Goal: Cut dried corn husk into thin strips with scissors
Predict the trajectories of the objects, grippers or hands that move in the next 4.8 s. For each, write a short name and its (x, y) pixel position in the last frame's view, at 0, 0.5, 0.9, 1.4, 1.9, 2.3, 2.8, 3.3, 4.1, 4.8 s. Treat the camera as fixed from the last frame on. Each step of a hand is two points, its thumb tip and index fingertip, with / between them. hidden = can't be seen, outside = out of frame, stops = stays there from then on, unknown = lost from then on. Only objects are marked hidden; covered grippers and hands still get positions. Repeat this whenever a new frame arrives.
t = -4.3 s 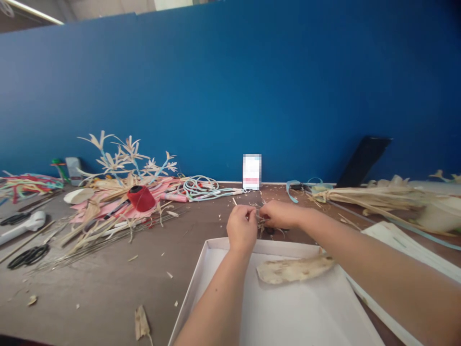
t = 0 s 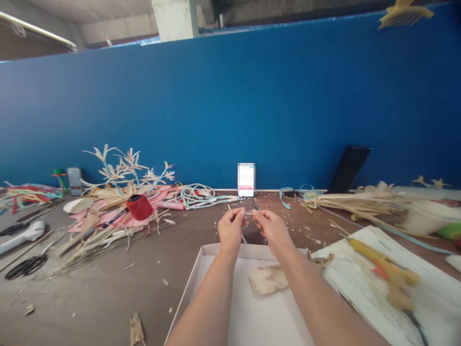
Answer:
left hand: (244, 210)/(243, 208) (241, 209)/(241, 208) (243, 210)/(242, 206) (248, 211)/(245, 206) (247, 214)/(249, 212) (252, 220)/(257, 213) (232, 205)/(233, 207) unknown
right hand: (254, 210)/(254, 218) (272, 206)/(270, 212) (272, 206)/(269, 212) (267, 207)/(264, 210) (259, 212)/(258, 215) (262, 211)/(261, 214) (265, 210)/(264, 213) (252, 268)/(245, 268) (243, 236)/(239, 232) (249, 226)/(248, 234)

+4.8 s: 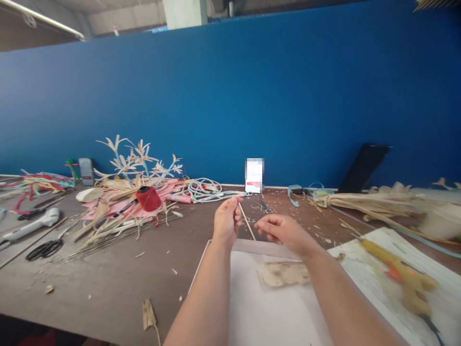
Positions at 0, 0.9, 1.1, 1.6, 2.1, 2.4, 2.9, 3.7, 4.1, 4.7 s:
left hand: (236, 197)/(241, 200) (260, 211)/(261, 205) (257, 211)/(260, 215) (274, 251)/(278, 255) (286, 236)/(288, 226) (255, 204)/(259, 206) (249, 202)/(253, 199) (253, 204)/(257, 203) (276, 231)/(280, 218) (244, 200)/(252, 212)
right hand: (260, 222)/(258, 230) (268, 210)/(264, 214) (272, 208)/(269, 207) (306, 196)/(304, 194) (278, 211)/(271, 217) (298, 197)/(293, 195) (290, 200)/(286, 204) (264, 217)/(259, 218) (279, 211)/(277, 220) (261, 219)/(258, 224)

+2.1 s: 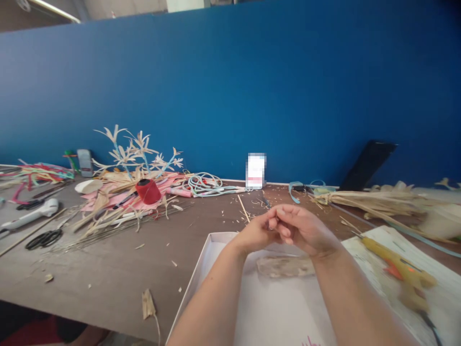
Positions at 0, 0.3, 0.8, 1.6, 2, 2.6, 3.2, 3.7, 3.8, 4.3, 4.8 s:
left hand: (288, 231)/(290, 222) (257, 199)/(261, 201) (251, 196)/(255, 194) (256, 199)/(259, 198) (277, 226)/(282, 214) (246, 194)/(254, 206) (234, 189)/(247, 196) (268, 211)/(271, 200) (266, 210)/(272, 202) (247, 199)/(248, 207) (257, 201)/(262, 198)
right hand: (281, 206)/(273, 212) (302, 192)/(296, 191) (294, 195)/(289, 199) (265, 212)/(260, 212) (282, 206)/(280, 215) (263, 214)/(259, 219) (279, 200)/(275, 200) (270, 206)/(265, 206) (269, 207)/(265, 209) (281, 200)/(277, 199) (282, 198)/(275, 194)

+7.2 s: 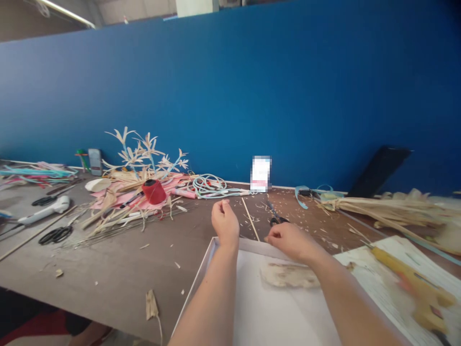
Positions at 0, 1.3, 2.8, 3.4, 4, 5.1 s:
left hand: (225, 202)/(228, 202) (249, 220)/(246, 229) (266, 206)/(268, 202) (269, 210)/(270, 209) (269, 210)/(270, 212) (270, 214)/(271, 214)
right hand: (269, 238)/(272, 246) (258, 228)/(259, 233) (273, 206)/(270, 210) (274, 205)/(272, 210) (277, 204)/(273, 202) (278, 202)/(276, 205)

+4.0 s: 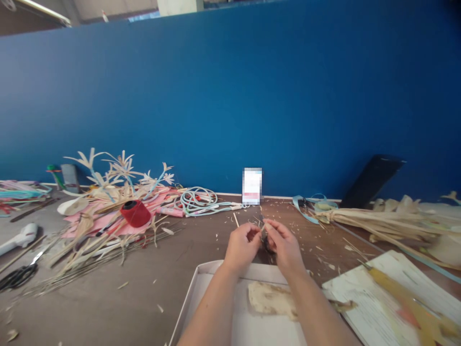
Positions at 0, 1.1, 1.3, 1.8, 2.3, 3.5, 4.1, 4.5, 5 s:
long thin corn husk strip: (241, 232) (241, 232) (241, 232) (241, 232) (241, 232) (242, 233) (266, 217) (265, 223) (259, 223)
short narrow corn husk strip: (262, 229) (262, 230) (262, 230) (261, 227) (261, 231) (227, 214) (246, 216) (251, 219) (257, 223)
left hand: (261, 233)/(262, 234) (262, 236)/(263, 236) (263, 234)/(263, 233) (258, 229)/(256, 233) (259, 230)/(260, 234) (228, 215)/(228, 216) (244, 220)/(245, 220) (250, 222)/(251, 220) (254, 225)/(254, 227)
right hand: (269, 226)/(265, 221) (270, 224)/(269, 224) (270, 225)/(268, 224) (276, 222)/(272, 220) (271, 224)/(270, 223) (252, 239)/(249, 233) (266, 224)/(260, 221) (265, 224)/(261, 221) (260, 227)/(257, 220)

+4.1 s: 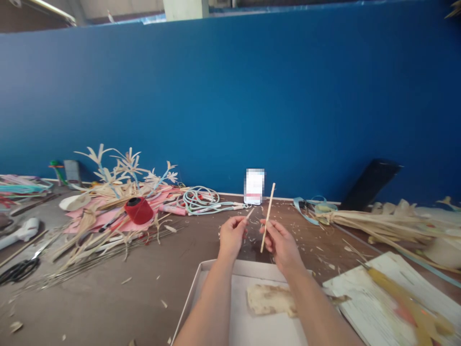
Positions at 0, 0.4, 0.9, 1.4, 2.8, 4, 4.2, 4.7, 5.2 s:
long thin corn husk strip: (268, 217) (267, 223) (260, 222) (265, 223) (260, 224) (274, 213) (272, 213) (269, 222) (275, 214)
short narrow corn husk strip: (249, 215) (253, 218) (260, 222) (259, 223) (254, 220) (255, 221) (256, 221) (261, 225) (265, 222)
left hand: (247, 219)/(248, 219) (253, 222)/(253, 220) (257, 224)/(257, 226) (258, 226)/(259, 226) (251, 226)/(253, 230) (250, 227)/(252, 231) (249, 224)/(254, 223) (254, 226)/(261, 220) (263, 231)/(263, 228)
right hand: (268, 223)/(262, 221) (267, 223)/(263, 221) (263, 226)/(260, 219) (266, 224)/(263, 218) (265, 226)/(262, 214) (273, 221)/(272, 215) (275, 219)/(268, 219) (266, 228)/(267, 232) (268, 225)/(265, 224)

